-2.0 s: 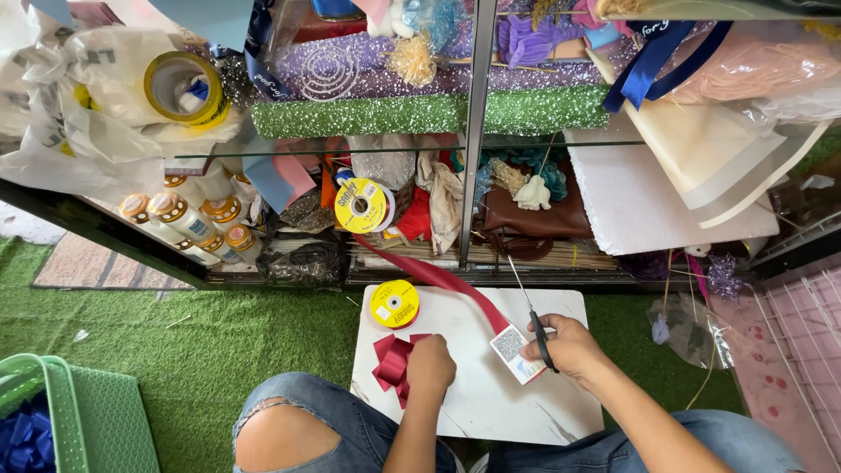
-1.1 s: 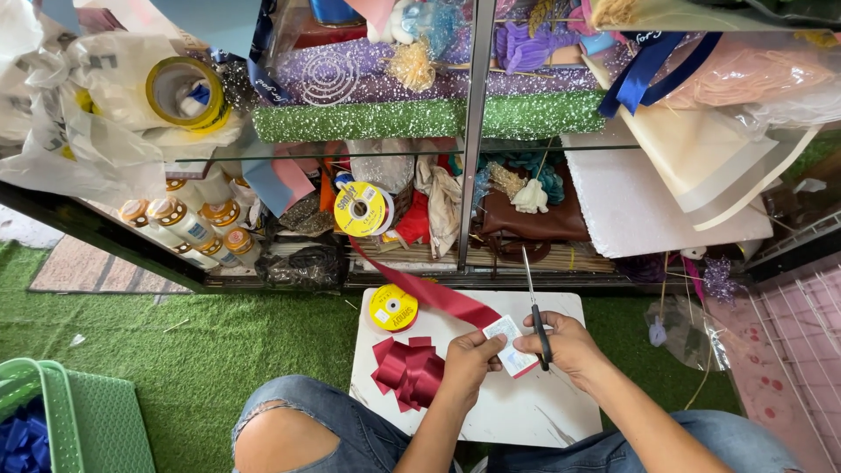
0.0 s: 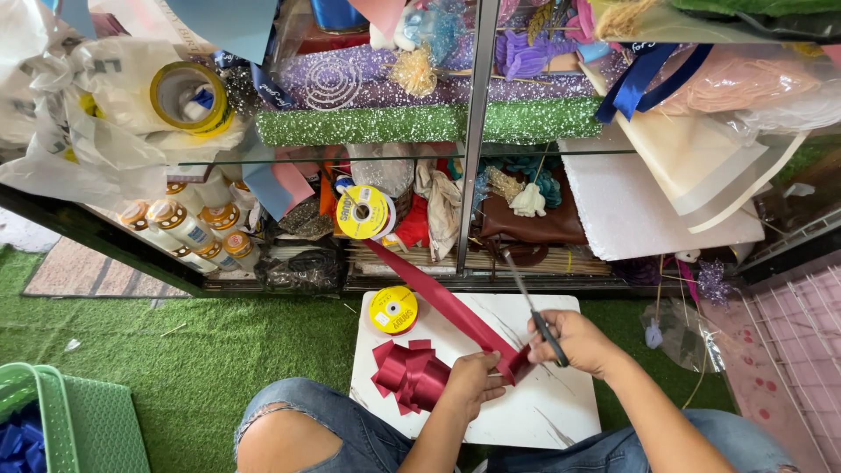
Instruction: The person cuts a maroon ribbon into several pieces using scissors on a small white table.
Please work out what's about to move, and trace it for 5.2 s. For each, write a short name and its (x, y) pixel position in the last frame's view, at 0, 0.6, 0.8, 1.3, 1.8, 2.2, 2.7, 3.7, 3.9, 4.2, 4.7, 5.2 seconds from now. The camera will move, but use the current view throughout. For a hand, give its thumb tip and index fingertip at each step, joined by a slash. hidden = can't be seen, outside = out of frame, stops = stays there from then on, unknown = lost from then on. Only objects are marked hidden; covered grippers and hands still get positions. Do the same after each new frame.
black-handled scissors: (536, 315) (543, 312) (536, 318) (527, 311) (527, 310) (521, 318) (521, 318) (518, 317) (515, 319) (513, 318) (548, 353) (537, 369)
long maroon satin ribbon: (449, 305) (443, 316) (442, 308) (439, 321) (436, 326) (435, 324) (434, 318) (430, 318) (431, 319) (429, 318) (407, 316) (409, 314)
small printed white card: (518, 365) (522, 365) (519, 371) (510, 370) (504, 364) (499, 361) (499, 360) (498, 360) (499, 362) (497, 362) (462, 372) (458, 372)
left hand: (501, 351)/(497, 356) (511, 351)/(515, 348) (524, 353)/(521, 352) (502, 351)/(505, 351) (494, 345)/(497, 345) (488, 339)/(488, 339) (489, 339)/(487, 341) (486, 332)/(475, 353) (487, 335)/(476, 355) (486, 335)/(476, 353) (461, 341)/(429, 347) (457, 342)/(424, 345)
right hand: (528, 360)/(531, 337) (531, 348)/(535, 331) (527, 356)/(529, 339) (515, 350)/(522, 329) (509, 347)/(517, 329) (508, 353)/(512, 337) (506, 356)/(512, 337) (499, 353)/(508, 329) (499, 355)/(507, 331) (498, 354)/(506, 332) (605, 353)/(560, 334) (593, 355)/(543, 350)

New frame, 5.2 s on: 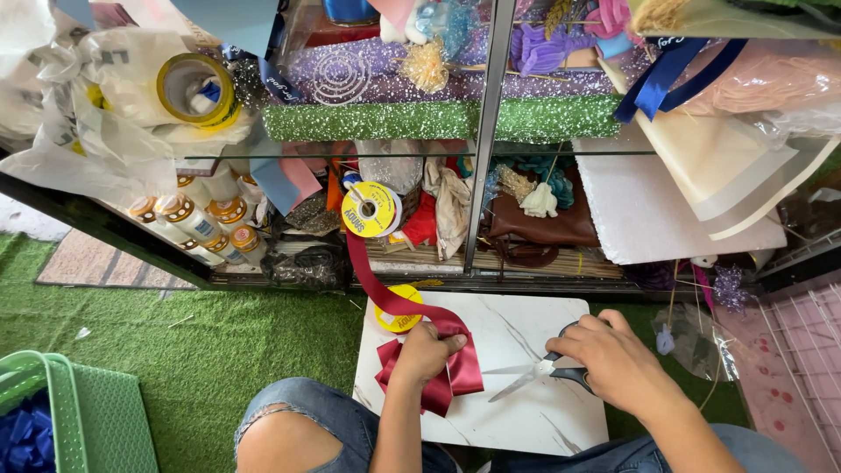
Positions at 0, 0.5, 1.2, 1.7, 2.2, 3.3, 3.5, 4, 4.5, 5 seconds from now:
black-handled scissors: (544, 368) (515, 379) (527, 372) (560, 370) (518, 323) (538, 311) (537, 311) (538, 309) (540, 334) (547, 310)
long maroon satin ribbon: (415, 309) (416, 309) (416, 307) (413, 304) (419, 303) (445, 298) (442, 301) (433, 299) (457, 312) (466, 339)
small printed white card: (464, 368) (468, 367) (475, 357) (472, 354) (506, 360) (515, 347) (515, 350) (500, 337) (530, 374) (538, 358)
left hand: (463, 338)/(430, 340) (466, 336)/(445, 346) (471, 328)/(447, 341) (462, 325)/(446, 339) (479, 345)/(468, 340) (511, 341)/(508, 343) (513, 346)/(508, 348) (498, 335)/(492, 336) (513, 366)/(515, 371) (484, 351)/(512, 370)
right hand: (602, 355)/(551, 349) (559, 367)/(517, 360) (555, 385)/(537, 367) (585, 390)/(577, 379) (506, 361)/(511, 339) (522, 345)/(526, 327) (521, 345)/(527, 328) (524, 343)/(524, 319) (540, 374)/(533, 350) (542, 350)/(544, 332)

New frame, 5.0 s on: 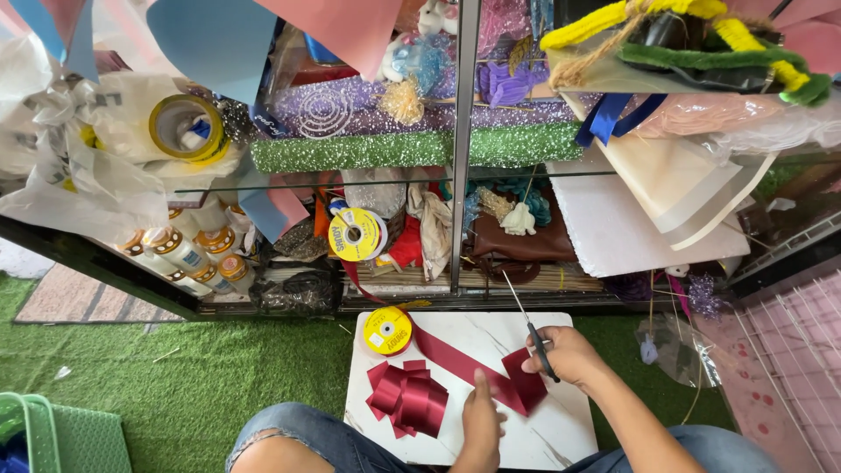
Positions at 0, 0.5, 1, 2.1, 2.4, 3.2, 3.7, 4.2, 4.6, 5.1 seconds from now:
black-handled scissors: (531, 328) (524, 332) (518, 329) (522, 333) (513, 344) (498, 347) (497, 344) (552, 368) (544, 375) (542, 378)
long maroon satin ribbon: (453, 361) (442, 352) (448, 322) (447, 325) (434, 326) (431, 327) (429, 329) (437, 309) (430, 308) (425, 317)
small printed white card: (524, 377) (514, 383) (504, 378) (503, 374) (465, 350) (468, 350) (467, 352) (476, 385) (468, 378) (471, 378)
left hand: (472, 372)/(500, 391) (497, 388)/(506, 380) (502, 373)/(505, 353) (492, 353)/(490, 352) (457, 340)/(453, 340) (467, 345)/(467, 343) (462, 343)/(459, 338) (474, 355)/(464, 361) (466, 353)/(461, 361) (468, 351)/(463, 361)
right hand: (528, 369)/(529, 351) (518, 375)/(520, 356) (504, 368)/(509, 342) (513, 372)/(515, 352) (488, 381)/(504, 337) (494, 380)/(501, 334) (487, 390)/(495, 333) (607, 367)/(559, 349) (600, 370)/(550, 357) (597, 372)/(549, 361)

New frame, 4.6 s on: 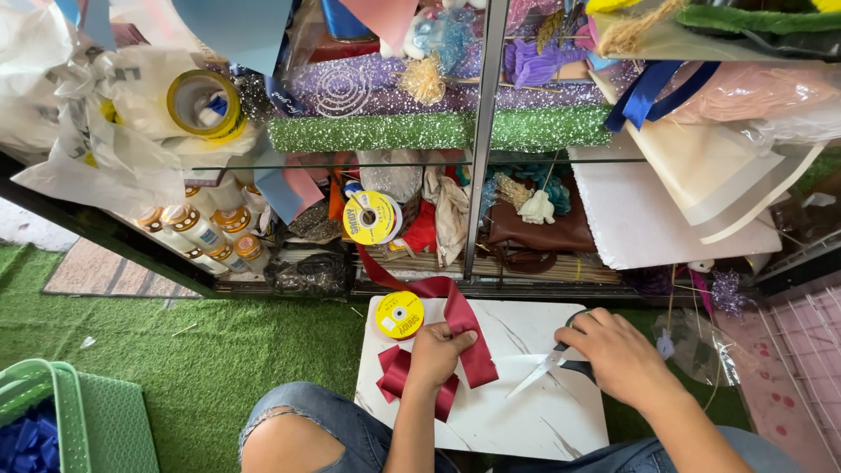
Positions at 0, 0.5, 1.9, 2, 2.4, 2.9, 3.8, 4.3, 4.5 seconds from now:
black-handled scissors: (553, 359) (551, 362) (523, 375) (525, 374) (530, 367) (527, 371) (544, 330) (546, 313) (543, 318)
long maroon satin ribbon: (442, 288) (436, 297) (436, 300) (435, 297) (438, 298) (440, 299) (457, 302) (461, 289) (454, 298)
small printed white card: (477, 359) (480, 359) (475, 363) (476, 362) (480, 357) (483, 358) (548, 372) (534, 354) (529, 358)
left hand: (476, 334)/(470, 341) (477, 332)/(472, 342) (474, 337)/(471, 346) (473, 336)/(466, 346) (474, 331)/(469, 340) (477, 332)/(473, 339) (448, 359)/(448, 342) (498, 332)/(521, 353) (519, 351)/(522, 345)
right hand: (611, 356)/(560, 341) (608, 358)/(559, 345) (568, 359)/(529, 356) (567, 360)/(531, 355) (565, 367)/(537, 354) (556, 381)/(534, 360) (554, 360)/(549, 339) (534, 349)/(537, 330) (529, 353)/(533, 334)

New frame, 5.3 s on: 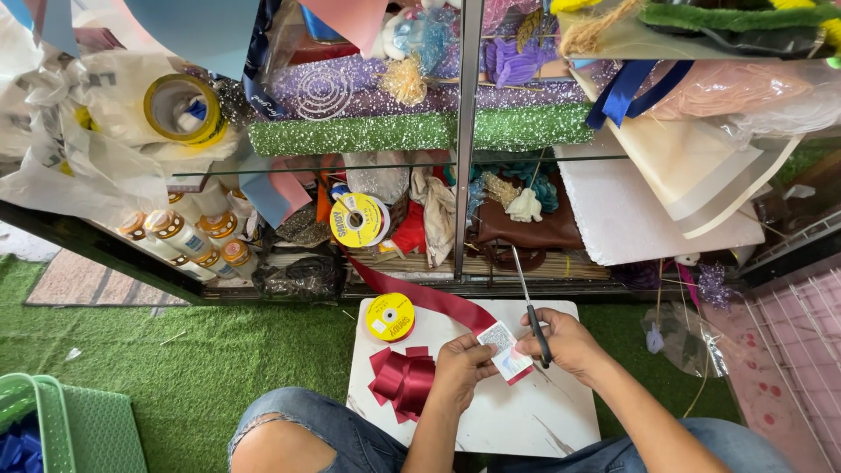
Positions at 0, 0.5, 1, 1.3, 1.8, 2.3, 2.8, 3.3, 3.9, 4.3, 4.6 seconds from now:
black-handled scissors: (531, 311) (524, 325) (540, 319) (534, 325) (525, 314) (496, 335) (492, 337) (567, 330) (534, 366) (521, 376) (526, 372)
long maroon satin ribbon: (439, 301) (440, 303) (450, 306) (456, 306) (449, 315) (437, 309) (435, 310) (434, 302) stops
small printed white card: (505, 351) (504, 351) (529, 363) (527, 372) (514, 367) (496, 351) (495, 352) (478, 358) stops
left hand: (497, 346)/(497, 338) (498, 348)/(495, 342) (501, 348)/(517, 347) (518, 355)/(518, 350) (501, 345)/(498, 343) (482, 337)/(481, 336) (478, 337)/(477, 331) (467, 333)/(435, 344) (478, 340)/(441, 345) (476, 341)/(442, 346) (472, 337)/(443, 343)
right hand: (518, 348)/(522, 328) (510, 358)/(511, 333) (536, 361)/(536, 340) (530, 365)/(532, 347) (520, 351)/(521, 333) (492, 375)/(508, 329) (498, 373)/(506, 332) (616, 337)/(574, 311) (582, 350)/(534, 345) (557, 357)/(525, 359) (550, 379)/(539, 365)

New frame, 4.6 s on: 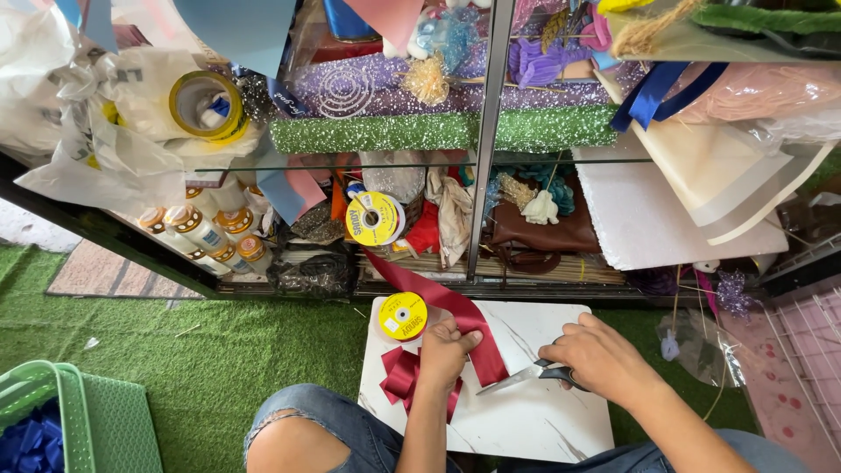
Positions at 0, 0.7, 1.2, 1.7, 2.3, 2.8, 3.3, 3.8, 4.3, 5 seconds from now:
black-handled scissors: (536, 372) (552, 327) (550, 335) (544, 323) (553, 310) (549, 316) (545, 324) stops
long maroon satin ribbon: (444, 298) (444, 299) (459, 312) (467, 293) (443, 298) (454, 315) (460, 323) (454, 326) (444, 325) (441, 325)
small printed white card: (488, 360) (505, 354) (544, 373) (522, 357) (508, 345) (534, 361) (540, 377) (525, 372) (514, 362) (508, 359)
left hand: (482, 335)/(453, 340) (486, 343)/(467, 322) (439, 369)/(434, 345) (495, 329)/(525, 338) (502, 341)/(499, 340) (522, 370)/(538, 372) (529, 363)/(531, 362) (512, 357)/(504, 372) (498, 349)/(499, 351) (498, 345)/(493, 352)
right hand: (560, 380)/(550, 365) (533, 352)/(539, 335) (558, 374)/(559, 355) (536, 360)/(539, 343) (538, 344)/(540, 324) (537, 355)/(543, 332) (542, 363)/(542, 344) (529, 352)/(531, 332) (521, 350)/(528, 338) (519, 352)/(530, 330)

